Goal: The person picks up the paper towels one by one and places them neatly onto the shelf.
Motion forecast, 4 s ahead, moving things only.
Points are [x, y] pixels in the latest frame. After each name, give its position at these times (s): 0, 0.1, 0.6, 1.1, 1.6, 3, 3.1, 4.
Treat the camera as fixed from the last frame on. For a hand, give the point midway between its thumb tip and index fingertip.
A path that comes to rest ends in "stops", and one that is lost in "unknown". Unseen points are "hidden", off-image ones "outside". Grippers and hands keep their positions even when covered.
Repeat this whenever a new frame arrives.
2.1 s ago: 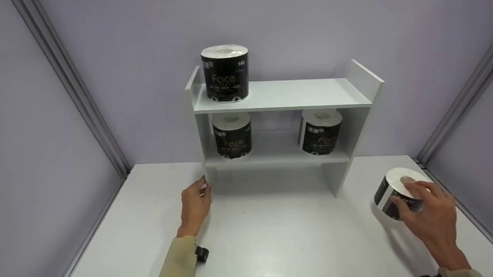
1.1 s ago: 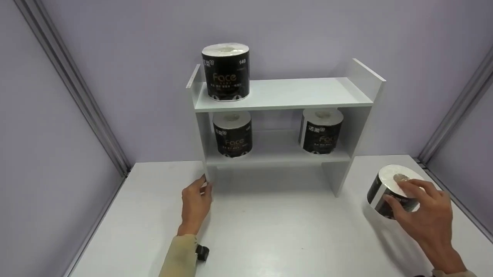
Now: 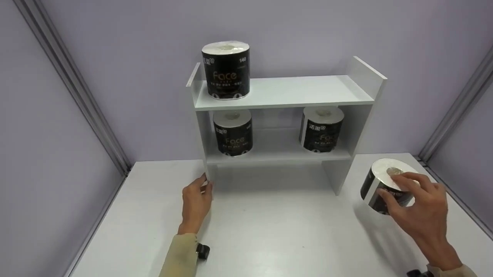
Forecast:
black-wrapped paper roll: [388, 187] [388, 186] [384, 184] [382, 181] [378, 180] [372, 177] [371, 176] [370, 172]
right hand: [385, 184] [384, 184] [382, 181] [379, 179] [375, 178] [369, 173] [368, 173] [366, 168]

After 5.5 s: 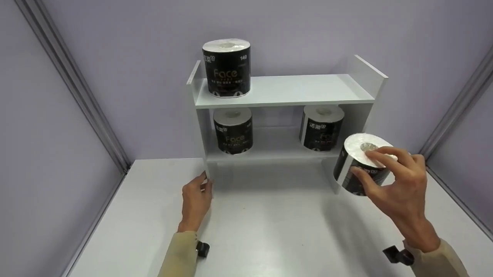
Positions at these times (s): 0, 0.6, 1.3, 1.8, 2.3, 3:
black-wrapped paper roll: [364, 165] [362, 160] [360, 157] [359, 154] [358, 151] [357, 147]
right hand: [358, 161] [357, 157] [355, 153] [353, 150] [354, 147] [353, 140]

